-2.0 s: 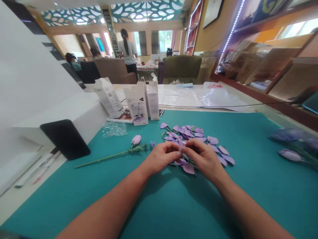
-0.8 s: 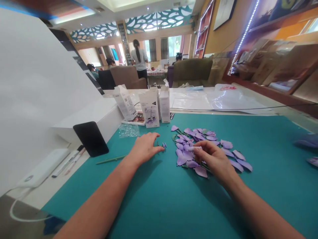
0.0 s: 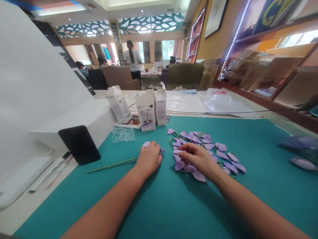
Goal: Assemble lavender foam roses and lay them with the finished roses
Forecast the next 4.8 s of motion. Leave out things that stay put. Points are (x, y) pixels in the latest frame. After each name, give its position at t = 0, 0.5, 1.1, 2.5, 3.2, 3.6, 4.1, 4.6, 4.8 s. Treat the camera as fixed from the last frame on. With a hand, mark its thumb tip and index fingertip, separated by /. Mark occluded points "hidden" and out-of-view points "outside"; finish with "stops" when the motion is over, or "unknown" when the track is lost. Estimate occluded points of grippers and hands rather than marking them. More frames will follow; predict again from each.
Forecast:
green rose stem with lavender flower base: (130, 161) (136, 160) (140, 158) (137, 156) (143, 155) (139, 155) (137, 156) stops
narrow lavender rose petal: (178, 153) (177, 153) (176, 154) (176, 154) (177, 153) (174, 153) (173, 152) stops
left hand: (159, 154)/(159, 154) (164, 156)/(165, 158) (164, 156)/(166, 159) (164, 155)/(163, 159) (164, 154)/(164, 159) (164, 153)/(163, 158) (162, 152)/(162, 157) stops
right hand: (176, 153)/(178, 153) (174, 152)/(175, 152) (175, 154)/(174, 154) (174, 155)/(174, 154) (174, 154)/(175, 154) (190, 144)/(187, 144) (215, 138)/(212, 138) (207, 138)/(205, 140) (203, 136)/(203, 138)

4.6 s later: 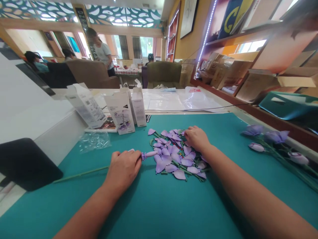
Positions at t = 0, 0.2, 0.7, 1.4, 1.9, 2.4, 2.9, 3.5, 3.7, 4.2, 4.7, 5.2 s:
green rose stem with lavender flower base: (103, 168) (104, 169) (105, 169) (109, 171) (110, 171) (110, 173) (107, 174) stops
narrow lavender rose petal: (151, 154) (152, 154) (153, 154) (157, 154) (157, 156) (158, 157) hidden hidden hidden hidden hidden hidden
lavender rose petal: hidden (181, 133) (165, 154) (160, 160) (160, 160) (158, 161) (156, 155) stops
left hand: (140, 157)/(141, 161) (140, 157)/(141, 162) (141, 158)/(145, 151) (145, 160)/(153, 154) (146, 160)/(154, 156) (148, 161)/(155, 158) (144, 158)/(151, 154) stops
right hand: (186, 136)/(185, 138) (181, 135)/(182, 137) (166, 156)/(161, 159) (164, 162)/(163, 166) (164, 161)/(163, 166) (163, 163)/(161, 166) (192, 136)/(189, 138) (213, 143)/(210, 144) (205, 146)/(203, 146) (211, 145)/(206, 146) (192, 155)/(191, 152) (197, 150)/(191, 149)

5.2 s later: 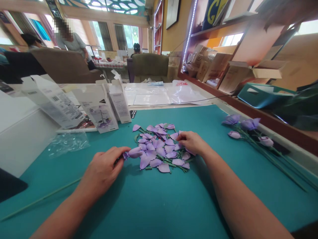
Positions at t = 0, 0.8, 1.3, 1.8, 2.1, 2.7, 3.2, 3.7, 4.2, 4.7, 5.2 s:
green rose stem with lavender flower base: (77, 180) (72, 184) (71, 185) (61, 191) (62, 192) (71, 188) (69, 184) (68, 184) (72, 181) (67, 181) (73, 181)
lavender rose petal: (175, 137) (170, 136) (148, 150) (142, 155) (143, 155) (144, 156) (134, 158) (133, 159) (136, 162) (132, 157) (138, 163)
lavender rose petal: hidden hidden hidden hidden hidden hidden hidden (168, 143) (155, 145) (146, 155) (148, 150)
left hand: (123, 158)/(131, 152) (122, 161)/(132, 154) (127, 163)/(132, 156) (129, 156)/(134, 152) (130, 156)/(135, 153) (131, 157)/(136, 154) (127, 161)/(131, 157) (126, 164)/(127, 161) (127, 167)/(130, 165) (125, 164)/(128, 160) (127, 169)/(130, 165)
right hand: (181, 143)/(176, 143) (169, 140)/(167, 135) (144, 157)/(144, 148) (138, 159)/(143, 153) (138, 159)/(144, 153) (136, 162)/(143, 155) (175, 137)/(175, 139) (174, 156)/(171, 159) (161, 143)/(164, 147) (146, 159)/(142, 156) (145, 154)/(142, 154)

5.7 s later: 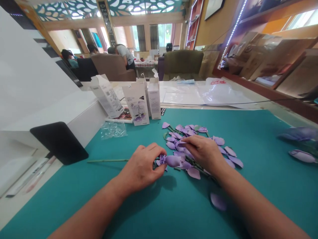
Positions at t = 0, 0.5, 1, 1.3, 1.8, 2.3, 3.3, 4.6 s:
green rose stem with lavender flower base: (124, 160) (123, 159) (125, 164) (124, 163) (127, 161) (129, 161) (130, 159) (130, 157)
lavender rose petal: (173, 161) (171, 158) (176, 165) (175, 166) (177, 166) (178, 168) (178, 172) (178, 173)
lavender rose petal: (182, 143) (202, 154) (210, 177) (180, 153) (177, 155) (177, 157) (176, 159) (175, 160)
left hand: (163, 164)/(165, 161) (163, 162)/(164, 158) (165, 167)/(167, 163) (163, 167)/(167, 163) (164, 168)/(169, 163) stops
right hand: (185, 143)/(180, 143) (204, 161)/(202, 168) (210, 174)/(209, 180) (189, 150)/(183, 152) (185, 149)/(179, 156) (185, 150)/(179, 158) (188, 151)/(181, 160) (188, 153)/(179, 161)

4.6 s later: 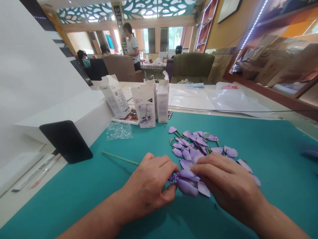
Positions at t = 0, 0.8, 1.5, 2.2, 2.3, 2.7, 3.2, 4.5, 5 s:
green rose stem with lavender flower base: (136, 163) (139, 159) (139, 159) (140, 159) (140, 159) (134, 159) (133, 161) (129, 158) (122, 162)
lavender rose petal: (187, 189) (179, 197) (176, 194) (177, 196) (176, 195) (172, 178) (176, 172) (169, 174) (169, 174)
lavender rose petal: (187, 174) (187, 181) (190, 176) (187, 176) (186, 176) (179, 164) (181, 163) (180, 159) (178, 158)
left hand: (171, 181)/(179, 176) (173, 183)/(181, 179) (172, 180)/(179, 177) (170, 181)/(179, 179) (170, 181)/(178, 179) (168, 172)/(172, 168) (167, 170)/(171, 166) (161, 161)/(170, 155) (161, 160)/(162, 164)
right hand: (203, 168)/(191, 175) (202, 177)/(191, 185) (203, 172)/(194, 179) (203, 173)/(193, 182) (201, 172)/(192, 181) (191, 180)/(182, 151) (181, 179)/(177, 157) (187, 177)/(183, 150) (207, 163)/(204, 164)

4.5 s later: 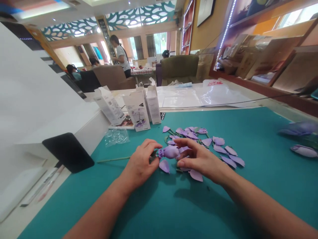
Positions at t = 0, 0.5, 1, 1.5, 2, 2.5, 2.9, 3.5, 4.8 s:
green rose stem with lavender flower base: (127, 157) (121, 161) (124, 165) (123, 165) (127, 163) (133, 164) (134, 165) (134, 165) (128, 163)
lavender rose petal: (164, 167) (164, 167) (164, 167) (162, 166) (183, 153) (185, 149) (180, 150) (181, 150) (172, 149)
lavender rose petal: (171, 152) (169, 151) (174, 148) (173, 144) (174, 144) hidden hidden hidden hidden
left hand: (155, 156)/(162, 150) (155, 155)/(157, 158) (160, 153)/(163, 156) (162, 152)/(161, 153) (167, 153)/(167, 143) (171, 156)/(170, 148) (172, 156)/(170, 149) (172, 157)/(171, 151) (167, 153)/(167, 151)
right hand: (176, 164)/(173, 144) (194, 152)/(192, 154) (185, 165)/(180, 167) (167, 167)/(167, 171) (184, 159)/(189, 164) (185, 156)/(185, 160) (181, 157)/(186, 164) (181, 158)/(189, 168) (180, 163)/(179, 160)

